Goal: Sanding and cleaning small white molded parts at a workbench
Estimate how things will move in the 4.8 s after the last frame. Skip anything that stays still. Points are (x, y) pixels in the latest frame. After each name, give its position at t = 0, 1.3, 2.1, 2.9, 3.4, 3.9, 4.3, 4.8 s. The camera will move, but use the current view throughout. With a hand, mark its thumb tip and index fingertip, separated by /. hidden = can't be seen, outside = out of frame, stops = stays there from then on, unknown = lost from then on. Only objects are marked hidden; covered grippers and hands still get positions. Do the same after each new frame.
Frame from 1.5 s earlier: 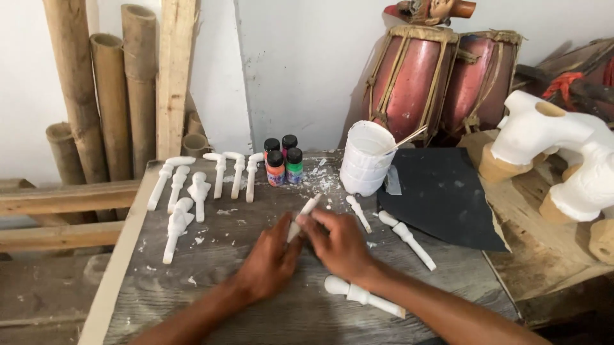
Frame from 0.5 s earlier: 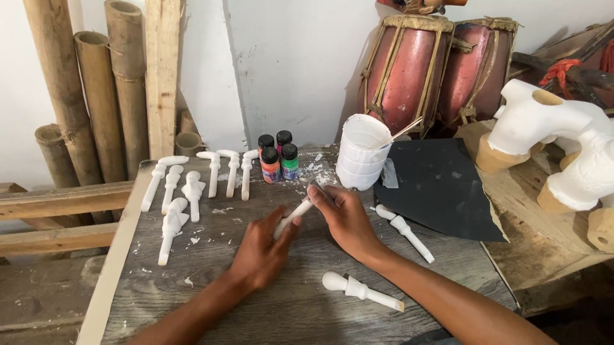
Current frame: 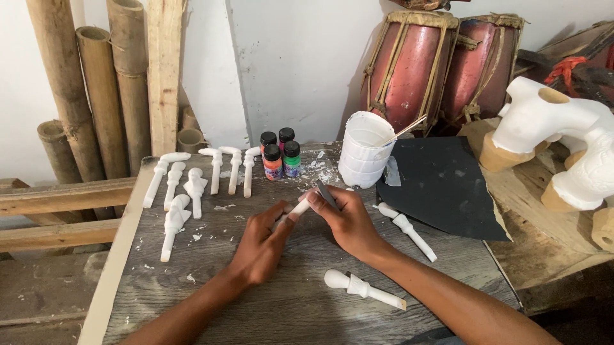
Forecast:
left hand: (290, 214)/(296, 228) (301, 223)/(305, 223) (300, 236)/(298, 225) (301, 235)/(301, 223) (299, 231)/(295, 215) (299, 234)/(298, 222) (301, 231)/(302, 218) (300, 234)/(297, 227)
right hand: (308, 191)/(307, 209) (299, 212)/(299, 215) (297, 213)/(309, 226) (303, 210)/(308, 224) (306, 201)/(313, 220) (305, 203)/(310, 217) (299, 215)/(300, 224) (301, 217)/(310, 227)

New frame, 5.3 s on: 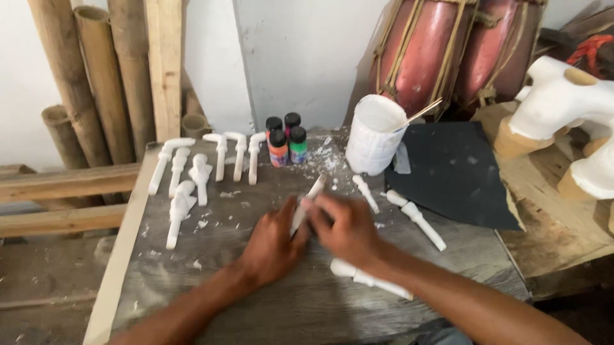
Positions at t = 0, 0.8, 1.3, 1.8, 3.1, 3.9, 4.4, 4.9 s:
white molded puppet arm: (300, 213) (303, 217) (307, 217) (308, 212) (274, 191) (279, 199) (286, 200) (295, 207)
small folded sandpaper piece: hidden (335, 184) (328, 193) (335, 178) (314, 201) (323, 219) (316, 195) (323, 201)
left hand: (308, 222)/(308, 211) (314, 225)/(308, 220) (309, 214)/(311, 232) (306, 215)/(317, 225) (290, 197)/(291, 195) (301, 206)/(301, 190) (300, 207)/(304, 204) (309, 214)/(306, 220)
right hand: (306, 208)/(321, 219) (319, 186)/(318, 195) (315, 193)/(314, 204) (338, 177)/(324, 186) (310, 209)/(309, 200) (321, 189)/(314, 223) (317, 199)/(313, 202) (312, 200)/(318, 209)

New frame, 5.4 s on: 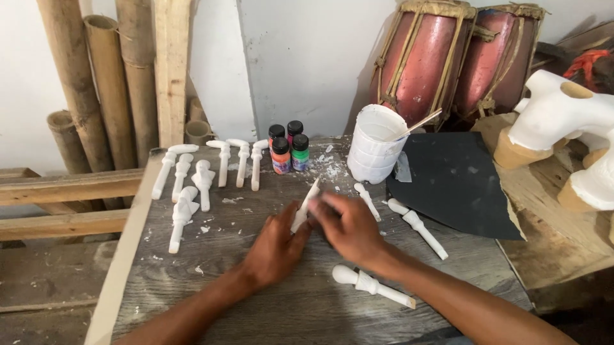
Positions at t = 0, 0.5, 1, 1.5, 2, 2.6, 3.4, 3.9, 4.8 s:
left hand: (310, 225)/(310, 218) (310, 227)/(310, 217) (312, 229)/(311, 218) (318, 225)/(317, 229) (309, 216)/(311, 224) (312, 222)/(316, 223) (308, 226)/(306, 206) (310, 225)/(306, 209) (312, 222)/(304, 223)
right hand: (311, 207)/(315, 225) (308, 211)/(311, 227) (310, 203)/(316, 223) (314, 206)/(316, 225) (322, 194)/(337, 217) (309, 211)/(311, 223) (319, 193)/(343, 215) (323, 191)/(322, 193) (326, 188)/(340, 214)

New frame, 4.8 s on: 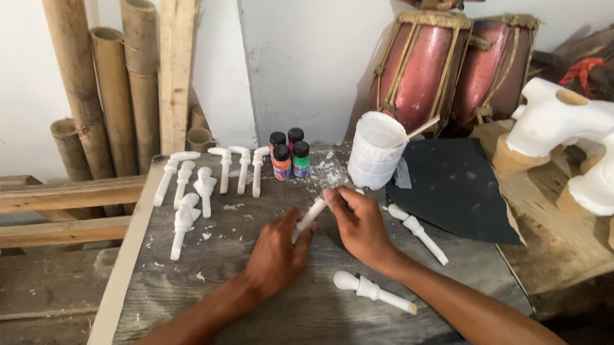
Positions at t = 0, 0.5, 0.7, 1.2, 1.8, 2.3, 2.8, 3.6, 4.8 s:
white molded puppet arm: (303, 223) (301, 224) (300, 223) (301, 224) (301, 220) (303, 227) (306, 227) (300, 227) (310, 206)
small folded sandpaper piece: hidden hidden (330, 200) hidden hidden hidden hidden hidden (360, 187)
left hand: (313, 228)/(304, 229) (310, 228)/(300, 223) (306, 228)/(301, 222) (309, 230)/(301, 224) (306, 227)/(302, 221) (310, 232)/(309, 222) (313, 233)/(311, 222) (311, 229)/(306, 228) (311, 212)/(307, 203)
right hand: (326, 194)/(340, 220) (321, 201)/(317, 211) (317, 204)/(316, 210) (325, 195)/(328, 219) (320, 201)/(314, 207) (314, 210)/(318, 211) (328, 194)/(333, 221) (316, 206)/(317, 207) (346, 176)/(341, 191)

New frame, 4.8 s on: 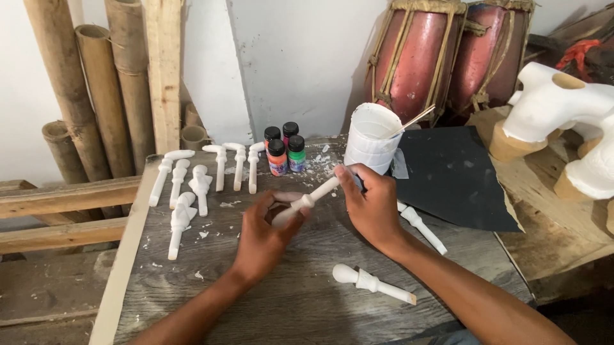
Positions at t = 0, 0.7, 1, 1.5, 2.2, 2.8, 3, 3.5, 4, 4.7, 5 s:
white molded puppet arm: (306, 201) (329, 220) (328, 224) (323, 228) (300, 197) (304, 205) stops
small folded sandpaper piece: (356, 180) (359, 185) (354, 189) (347, 193) (327, 195) (318, 199) (317, 206) (314, 209) (311, 212) (314, 212) (316, 210)
left hand: (308, 208)/(303, 199) (321, 227)/(340, 225) (324, 227)/(341, 234) (333, 232)/(328, 246) (306, 205)/(301, 191) (312, 216)/(308, 206) (312, 218)/(309, 210) (312, 218)/(308, 211) (312, 221)/(310, 207) (310, 217)/(309, 201) (314, 216)/(312, 200)
right hand: (342, 170)/(337, 185) (340, 178)/(338, 182) (335, 182)/(334, 188) (331, 185)/(328, 189) (320, 202)/(317, 188) (318, 208)/(313, 203) (321, 211)/(316, 207) (317, 213)/(316, 209) (315, 208)/(318, 212) (319, 206)/(324, 215) (317, 210)/(326, 218)

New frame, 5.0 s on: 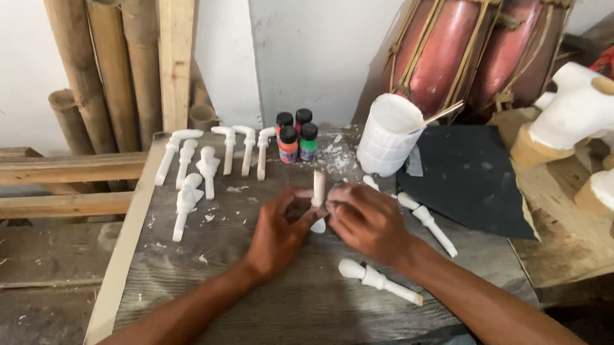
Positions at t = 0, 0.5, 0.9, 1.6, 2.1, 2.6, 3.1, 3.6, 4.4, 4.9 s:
left hand: (324, 211)/(323, 195) (322, 216)/(316, 203) (324, 212)/(317, 198) (319, 216)/(322, 205) (323, 213)/(330, 196) (318, 217)/(318, 198) (318, 213)/(315, 199) (317, 213)/(316, 197) (319, 218)/(311, 206) (321, 215)/(320, 203)
right hand: (328, 206)/(337, 214) (326, 208)/(335, 216) (323, 201)/(332, 210) (322, 212)/(328, 215) (333, 209)/(332, 204) (329, 205)/(332, 208) (322, 213)/(321, 220) (325, 201)/(327, 203) (323, 209)/(323, 210) (327, 204)/(327, 203)

